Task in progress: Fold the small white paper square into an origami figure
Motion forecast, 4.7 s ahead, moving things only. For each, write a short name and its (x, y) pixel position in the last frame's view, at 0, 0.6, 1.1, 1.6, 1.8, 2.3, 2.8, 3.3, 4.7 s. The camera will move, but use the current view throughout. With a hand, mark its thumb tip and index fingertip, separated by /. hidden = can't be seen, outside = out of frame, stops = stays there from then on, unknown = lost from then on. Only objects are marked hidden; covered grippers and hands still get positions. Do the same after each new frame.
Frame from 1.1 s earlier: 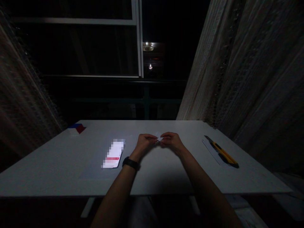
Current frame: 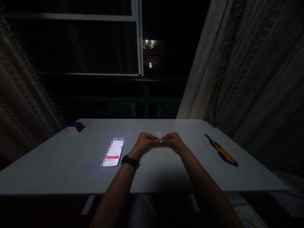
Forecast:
left hand: (160, 142)/(158, 140) (159, 141)/(157, 141) (159, 139)/(157, 139) (158, 136)/(157, 132) (157, 136)/(156, 133) (158, 137)/(155, 134) (158, 137)/(157, 135) (160, 139)/(156, 138) (158, 138)/(154, 137)
right hand: (162, 142)/(161, 139) (161, 141)/(161, 140) (160, 139)/(159, 138) (159, 138)/(159, 137) (159, 138)/(159, 137) (159, 136)/(159, 137) (159, 135)/(160, 137) (158, 136)/(160, 138) (158, 136)/(161, 133)

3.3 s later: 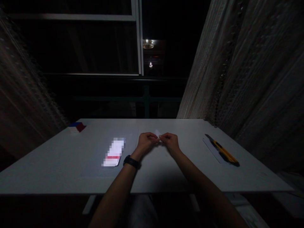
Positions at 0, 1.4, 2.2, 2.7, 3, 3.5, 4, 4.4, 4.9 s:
left hand: (161, 140)/(157, 139) (159, 138)/(155, 137) (158, 141)/(151, 137) (159, 139)/(155, 134) (158, 138)/(153, 135) (160, 139)/(154, 135) (160, 139)/(155, 136) (162, 141)/(158, 136) (158, 142)/(155, 137)
right hand: (159, 136)/(161, 139) (159, 137)/(162, 133) (158, 140)/(162, 134) (157, 141)/(165, 138) (155, 143)/(160, 135) (156, 142)/(161, 136) (157, 143)/(160, 136) (157, 144)/(159, 136) (155, 146)/(157, 138)

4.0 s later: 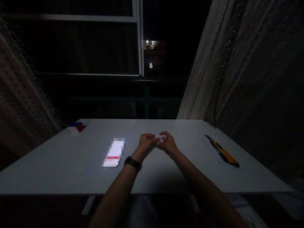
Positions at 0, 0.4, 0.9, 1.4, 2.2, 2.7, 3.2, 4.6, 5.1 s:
right hand: (157, 143)/(160, 136) (157, 145)/(159, 136) (155, 146)/(157, 139) (154, 146)/(155, 138) (154, 147)/(156, 138) (154, 146)/(156, 138) (157, 140)/(160, 134) (161, 137)/(162, 133) (161, 137)/(162, 134)

